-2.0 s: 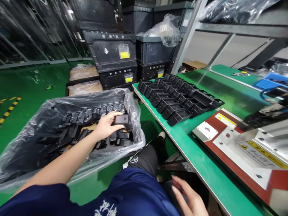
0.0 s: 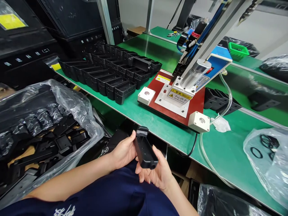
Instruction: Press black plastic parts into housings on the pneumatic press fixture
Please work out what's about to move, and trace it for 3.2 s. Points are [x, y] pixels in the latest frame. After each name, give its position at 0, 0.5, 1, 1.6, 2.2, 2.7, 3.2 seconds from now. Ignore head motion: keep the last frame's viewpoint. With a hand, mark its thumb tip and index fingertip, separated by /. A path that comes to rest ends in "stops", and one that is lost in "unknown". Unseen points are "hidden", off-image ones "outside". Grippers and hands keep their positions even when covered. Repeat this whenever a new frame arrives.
black ribbed plastic part: [145, 149] [157, 150] [155, 137] [172, 129] [207, 64] [205, 67] [204, 70]
left hand: [138, 130]/[146, 142] [154, 155]/[150, 128] [156, 147]/[160, 128] [169, 138]/[171, 118] [202, 49]/[206, 52] [194, 48]/[200, 53] [178, 128]/[182, 128]
right hand: [151, 144]/[134, 160] [153, 142]/[142, 156] [160, 149]/[157, 150] [183, 140]/[186, 125] [232, 57]/[227, 56] [223, 69]/[223, 61] outside

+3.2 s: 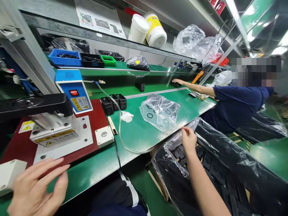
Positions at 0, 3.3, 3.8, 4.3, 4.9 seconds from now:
black hollow plastic housing: hidden hidden hidden [158, 157] outside
right hand: [180, 126]/[177, 125] [185, 140]/[184, 136] unknown

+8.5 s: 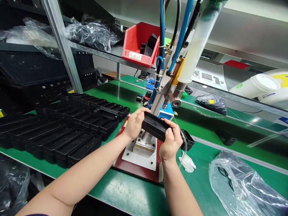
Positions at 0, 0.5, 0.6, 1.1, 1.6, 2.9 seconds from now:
black hollow plastic housing: [156, 125] [156, 123] [156, 122] [156, 124] [156, 123] [162, 187]
left hand: [143, 112]/[150, 113] [145, 110]/[150, 113] [144, 110]/[149, 111] [144, 112]/[150, 113] [144, 113]/[150, 114] [149, 186]/[150, 163]
right hand: [169, 129]/[165, 121] [171, 125]/[165, 120] [172, 125]/[166, 119] [170, 127]/[165, 120] [170, 129]/[166, 120] [195, 191]/[180, 169]

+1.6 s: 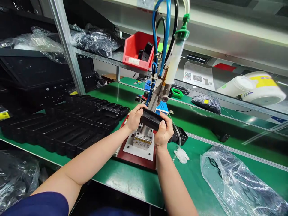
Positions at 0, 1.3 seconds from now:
black hollow plastic housing: [152, 118] [156, 161]
left hand: [142, 109]/[147, 111] [146, 160]/[146, 144]
right hand: [163, 122]/[160, 115] [180, 164]/[169, 151]

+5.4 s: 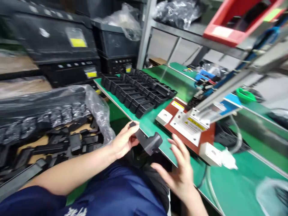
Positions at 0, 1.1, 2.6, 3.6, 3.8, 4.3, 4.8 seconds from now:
black ribbed plastic part: [146, 139] [171, 158] [224, 109] [218, 108] stops
left hand: [139, 127]/[138, 124] [161, 148]/[161, 164] [212, 94]/[219, 99] [164, 137]/[171, 134] [163, 135]/[167, 133] [163, 133]/[166, 133] [162, 132]/[166, 134]
right hand: [155, 165]/[171, 146] [189, 151]/[182, 141] [246, 110]/[234, 107] [279, 197]/[287, 202] [274, 196]/[279, 201] [263, 137]/[255, 131] [224, 110]/[226, 102]

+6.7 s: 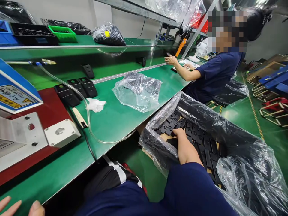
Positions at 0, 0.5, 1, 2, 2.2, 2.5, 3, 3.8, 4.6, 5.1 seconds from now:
black hollow plastic housing: hidden [166, 101] outside outside outside outside outside hidden hidden hidden

